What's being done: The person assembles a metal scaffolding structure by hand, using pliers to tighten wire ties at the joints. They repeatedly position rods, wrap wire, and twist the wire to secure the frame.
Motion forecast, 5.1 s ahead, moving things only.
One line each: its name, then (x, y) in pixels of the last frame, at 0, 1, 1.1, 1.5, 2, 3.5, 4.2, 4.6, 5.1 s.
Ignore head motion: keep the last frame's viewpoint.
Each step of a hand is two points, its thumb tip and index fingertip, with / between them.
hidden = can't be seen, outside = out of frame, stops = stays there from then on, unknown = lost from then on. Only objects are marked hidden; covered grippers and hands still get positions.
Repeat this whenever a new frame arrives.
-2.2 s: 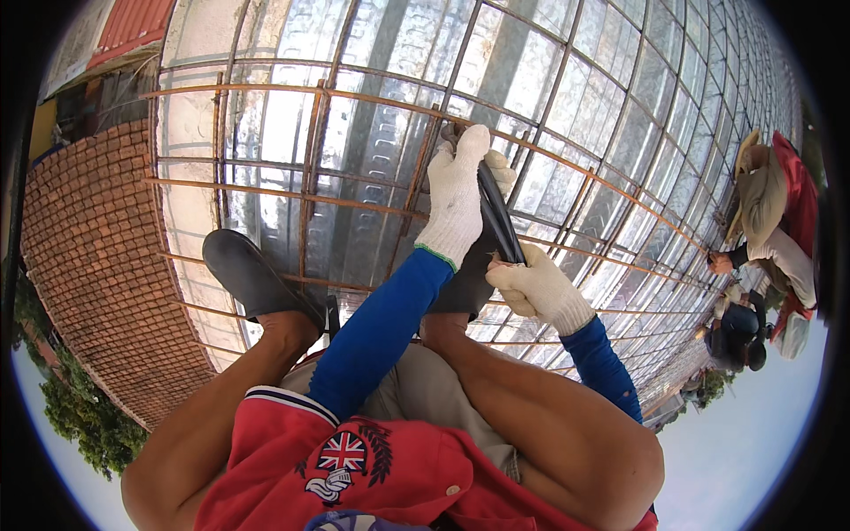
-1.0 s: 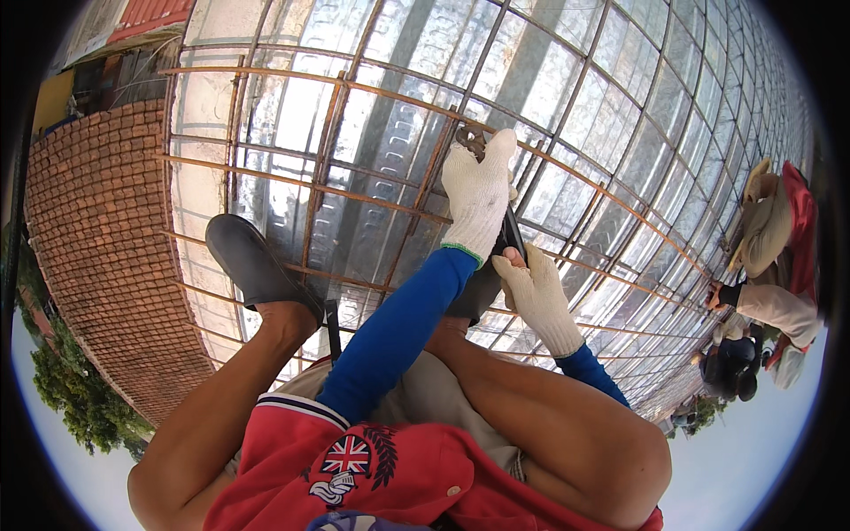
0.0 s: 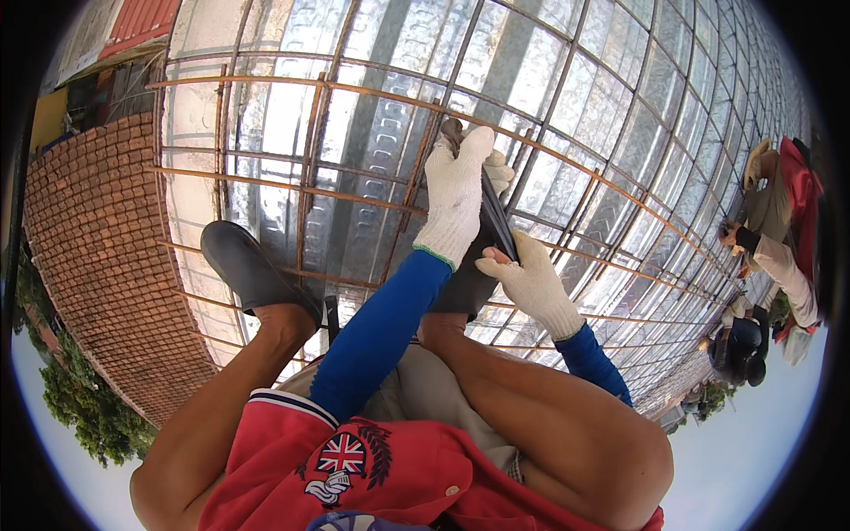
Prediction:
black-handled pincer pliers: (487, 199) (488, 201) (491, 204) (496, 205) (504, 198) (481, 192) (489, 195) (456, 194) (454, 197)
thin metal tie wire: hidden hidden hidden hidden hidden hidden (471, 126) (525, 166) (550, 208)
left hand: (489, 126)/(483, 148) (487, 127)/(483, 146) (483, 131)/(478, 152) (490, 129)/(491, 148) (497, 125)/(497, 139) (450, 140)/(476, 134) (478, 159)/(488, 145) (426, 169)/(433, 157) (421, 233)/(411, 238)
right hand: (482, 257)/(497, 247) (488, 264)/(496, 275) (484, 263)/(496, 271) (493, 258)/(506, 254) (522, 242)/(522, 261) (502, 256)/(511, 207) (491, 217)/(507, 201) (522, 208)/(533, 204) (571, 250)/(575, 237)

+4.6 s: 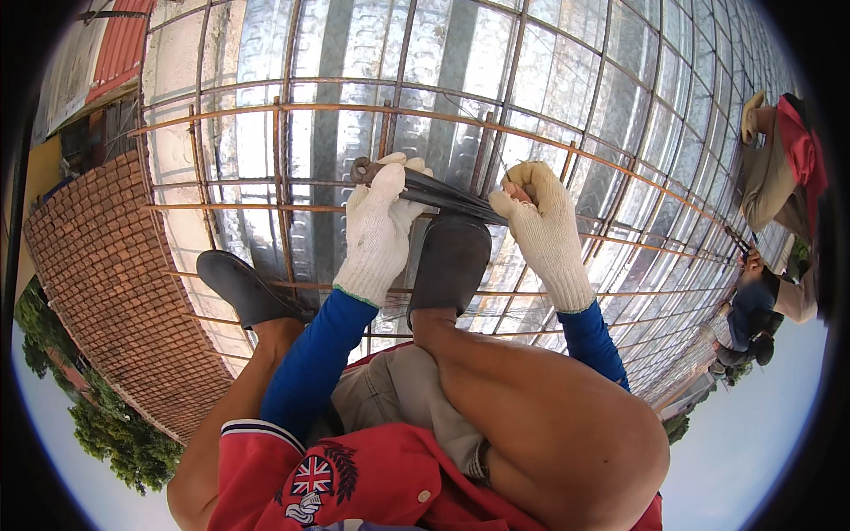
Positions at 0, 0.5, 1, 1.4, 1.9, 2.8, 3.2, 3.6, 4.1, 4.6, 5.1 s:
thin metal tie wire: (494, 153) (529, 191) (511, 260) (501, 289) (501, 266) (495, 217) (536, 185) (516, 154) (503, 143) (495, 137) (496, 148)
left hand: (392, 170)/(401, 157) (394, 234)/(389, 239) (458, 261)/(458, 245) (442, 285)/(435, 273) (496, 278)/(483, 275) (470, 208)/(459, 213) (466, 156)/(449, 152) (484, 124)/(475, 108) (491, 106)/(462, 103) (470, 96)/(456, 87) (459, 106)/(461, 91)
right hand: (497, 195)/(508, 190) (556, 232)/(559, 218) (541, 283)/(542, 266) (550, 319)/(551, 292) (507, 302)/(510, 268) (524, 273)/(520, 242) (555, 241)/(555, 220) (539, 203)/(529, 196) (519, 187)/(505, 184) (509, 182)/(496, 179) (519, 188)/(512, 185)

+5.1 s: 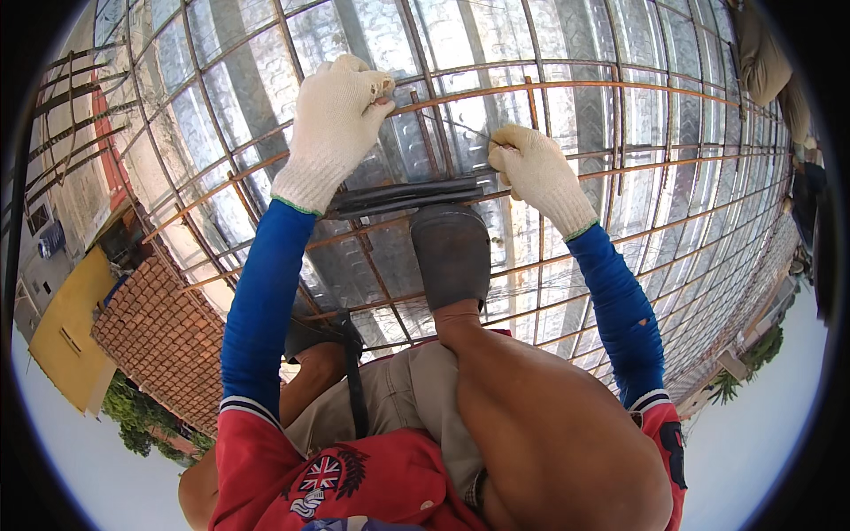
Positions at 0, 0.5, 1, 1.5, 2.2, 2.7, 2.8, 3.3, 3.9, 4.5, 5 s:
thin metal tie wire: (449, 121) (488, 193) (478, 202) (469, 184) (448, 117) (441, 107) (441, 107) (442, 108) (441, 105) (447, 110) (451, 108)
left hand: (386, 100)/(381, 84) (445, 197)/(452, 163) (413, 212)/(421, 199) (427, 184)/(426, 152) (395, 92)/(391, 72) (398, 97)/(396, 74) (403, 96)/(400, 72) (433, 94)/(416, 90) (434, 112)/(436, 104) (446, 122)/(441, 104) (460, 116)/(441, 100)
right hand: (495, 151)/(492, 150) (532, 212)/(526, 216) (513, 229)/(512, 208) (503, 222)/(504, 199) (499, 163)/(505, 167) (470, 144)/(467, 146) (467, 147)/(462, 146) (461, 135)/(465, 135) (460, 129)/(459, 114) (463, 122)/(461, 103) (465, 106)/(460, 95)

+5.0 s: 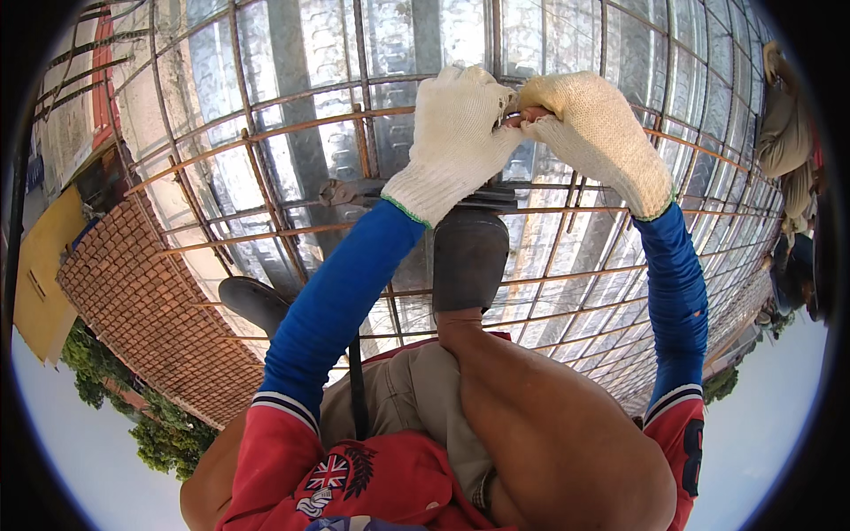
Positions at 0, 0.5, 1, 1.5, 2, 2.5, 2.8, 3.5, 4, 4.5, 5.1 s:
black-handled pincer pliers: (417, 195) (417, 195) (417, 195) (417, 195) (417, 195) (417, 195) (417, 195) (412, 195) (424, 194) (508, 187) (555, 185)
thin metal tie wire: (509, 117) (508, 113) (514, 113) (503, 117) (496, 101) (504, 110) (505, 116) (512, 117) stops
left hand: (513, 126)/(497, 104) (516, 119)/(503, 101) (516, 130)/(500, 110) (509, 122)/(498, 115) (505, 119)/(494, 119) (492, 116)/(486, 103) (480, 116)/(486, 106) (450, 131)/(450, 99) (409, 209)/(400, 192) (500, 189)/(485, 140) (553, 176)/(540, 181)
right hand: (526, 120)/(521, 106) (521, 115)/(515, 98) (534, 122)/(533, 109) (525, 121)/(525, 99) (502, 89)/(505, 77) (524, 121)/(525, 103) (505, 156)/(514, 134) (473, 226)/(484, 196) (454, 211)/(475, 181) (579, 252)/(578, 213) (634, 223)/(633, 198)

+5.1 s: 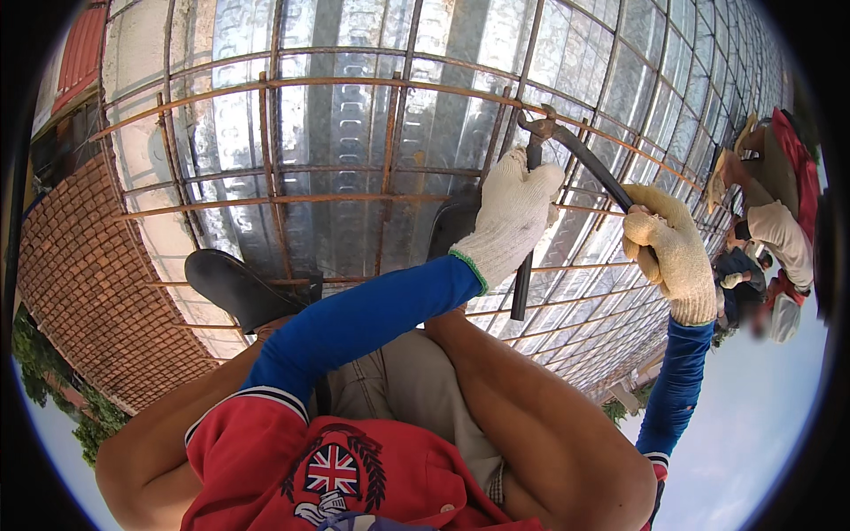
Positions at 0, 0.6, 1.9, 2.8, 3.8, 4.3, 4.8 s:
thin metal tie wire: (530, 108) (519, 110) (522, 108) hidden (512, 110) stops
left hand: (557, 172)/(542, 175) (572, 155)/(566, 174) (557, 172)/(560, 187) (579, 188)/(551, 212) (468, 271)/(446, 260) (566, 142)/(562, 148) (564, 135)/(560, 147)
right hand: (628, 215)/(620, 198) (595, 233)/(610, 201) (579, 241)/(581, 245) (599, 235)/(610, 206) (587, 248)/(599, 223) (573, 237)/(575, 231) (609, 234)/(596, 220)

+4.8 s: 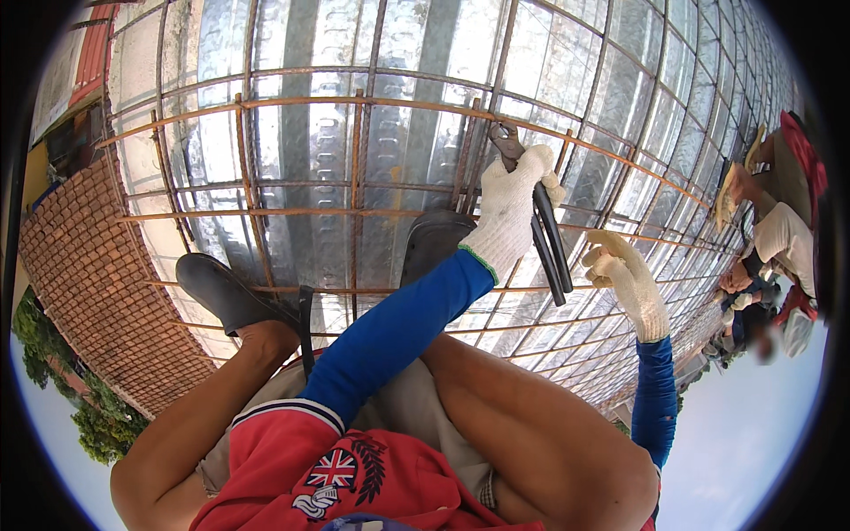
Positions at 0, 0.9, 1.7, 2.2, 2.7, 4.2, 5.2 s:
left hand: (544, 147)/(540, 160) (535, 145)/(535, 165) (535, 147)/(538, 165) (539, 145)/(533, 158) (536, 140)/(536, 159) (525, 150)/(524, 163) (538, 137)/(536, 156)
right hand: (597, 254)/(586, 239) (524, 273)/(519, 280) (530, 279)/(534, 282) (528, 261)/(545, 240) (534, 256)/(558, 234) (513, 264)/(520, 273) (533, 268)/(538, 277)

